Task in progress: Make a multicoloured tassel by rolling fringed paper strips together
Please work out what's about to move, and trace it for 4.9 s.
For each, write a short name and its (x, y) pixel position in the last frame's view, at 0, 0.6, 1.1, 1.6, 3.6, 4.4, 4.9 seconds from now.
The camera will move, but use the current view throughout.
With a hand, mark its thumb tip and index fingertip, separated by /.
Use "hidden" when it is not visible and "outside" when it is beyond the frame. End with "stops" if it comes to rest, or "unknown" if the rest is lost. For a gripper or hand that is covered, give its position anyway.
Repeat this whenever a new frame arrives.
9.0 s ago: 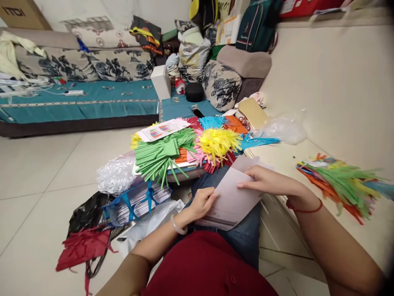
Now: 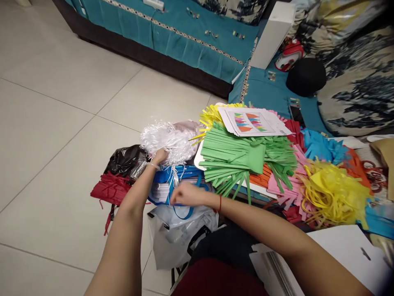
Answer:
white packaging sleeve with hang slot: (339, 259) (339, 259) (339, 259) (339, 259) (335, 294) outside outside
blue tote bag of packaging sleeves: (175, 181) (175, 181) (175, 181) (180, 191) hidden outside outside
white plastic bag with black handles: (179, 234) (178, 247) (171, 241) (178, 239) (178, 239) hidden hidden
right hand: (179, 200)/(174, 202) (188, 202)/(188, 196) (199, 225)/(200, 218) (194, 205)/(196, 202) (278, 281)/(270, 257) outside outside

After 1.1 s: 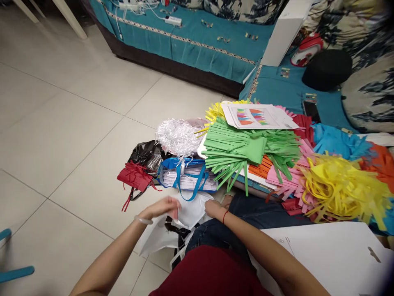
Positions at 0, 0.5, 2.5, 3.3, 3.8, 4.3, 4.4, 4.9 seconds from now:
white packaging sleeve with hang slot: (329, 257) (329, 257) (327, 279) outside outside outside outside outside
blue tote bag of packaging sleeves: (187, 176) (186, 178) hidden (272, 284) stops
left hand: (176, 204)/(176, 202) (189, 195)/(187, 192) unknown
right hand: (202, 212)/(204, 207) (198, 192)/(200, 192) (263, 253)/(259, 234) outside outside unknown

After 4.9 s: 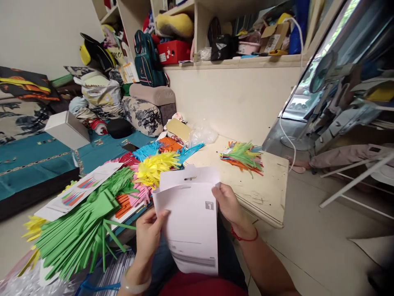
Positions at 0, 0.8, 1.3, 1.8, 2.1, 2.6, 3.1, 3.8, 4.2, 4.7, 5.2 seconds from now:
white packaging sleeve with hang slot: (190, 220) (187, 213) (194, 194) (199, 203) (199, 218) (198, 219) (197, 218) (195, 217) (196, 218) (198, 216) (200, 217)
left hand: (166, 210)/(166, 212) (164, 201)/(168, 205) (176, 217)/(181, 218) (172, 196)/(168, 184) (178, 195)/(171, 194) (175, 196)/(170, 193) (175, 195)/(169, 194) (172, 195)/(166, 195) (179, 211)/(179, 209) (179, 207)/(174, 205) (178, 207)/(174, 200)
right hand: (213, 185)/(202, 187) (208, 200)/(203, 210) (215, 214)/(209, 224) (218, 193)/(218, 184) (226, 194)/(230, 191) (222, 197)/(223, 198) (215, 202)/(213, 201) (211, 199)/(208, 198) (213, 201)/(209, 205) (215, 203)/(211, 203) (217, 204)/(214, 208)

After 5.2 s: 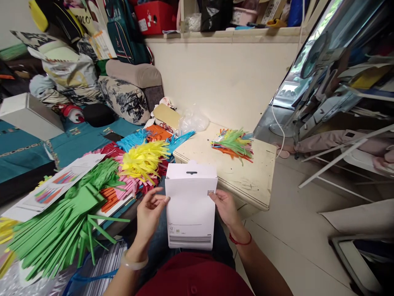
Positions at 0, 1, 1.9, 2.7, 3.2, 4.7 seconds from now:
white packaging sleeve with hang slot: (191, 206) (190, 204) (181, 215) (184, 218) (182, 218) (191, 219)
left hand: (168, 198)/(164, 190) (169, 188)/(169, 186) (168, 192)/(170, 188) (184, 193)/(177, 198) (181, 201)/(177, 201) (192, 211)/(196, 202)
right hand: (208, 192)/(205, 196) (212, 181)/(210, 186) (197, 199)/(188, 195) (189, 188)/(183, 192) (222, 197)/(218, 198) (202, 205)/(202, 204)

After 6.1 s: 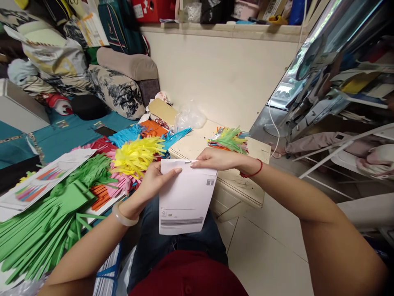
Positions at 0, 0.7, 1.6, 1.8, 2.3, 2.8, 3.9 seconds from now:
white packaging sleeve with hang slot: (185, 196) (186, 181) (170, 160) (173, 160) (178, 167) (197, 175) (200, 175)
tan paper sheet: (162, 112) (162, 112) (164, 106) (157, 111) (162, 105) (186, 128) (183, 133)
left hand: (181, 169)/(181, 167) (178, 156)/(179, 156) (166, 153)/(168, 153) (167, 153)/(170, 155) (167, 154)/(170, 150) (184, 147)/(183, 144) (195, 156)/(191, 155)
right hand: (189, 168)/(205, 173) (198, 156)/(203, 166) (164, 123)/(166, 120) (166, 123)/(168, 121) (179, 101)/(174, 104) (222, 136)/(211, 142) (198, 140)/(198, 145)

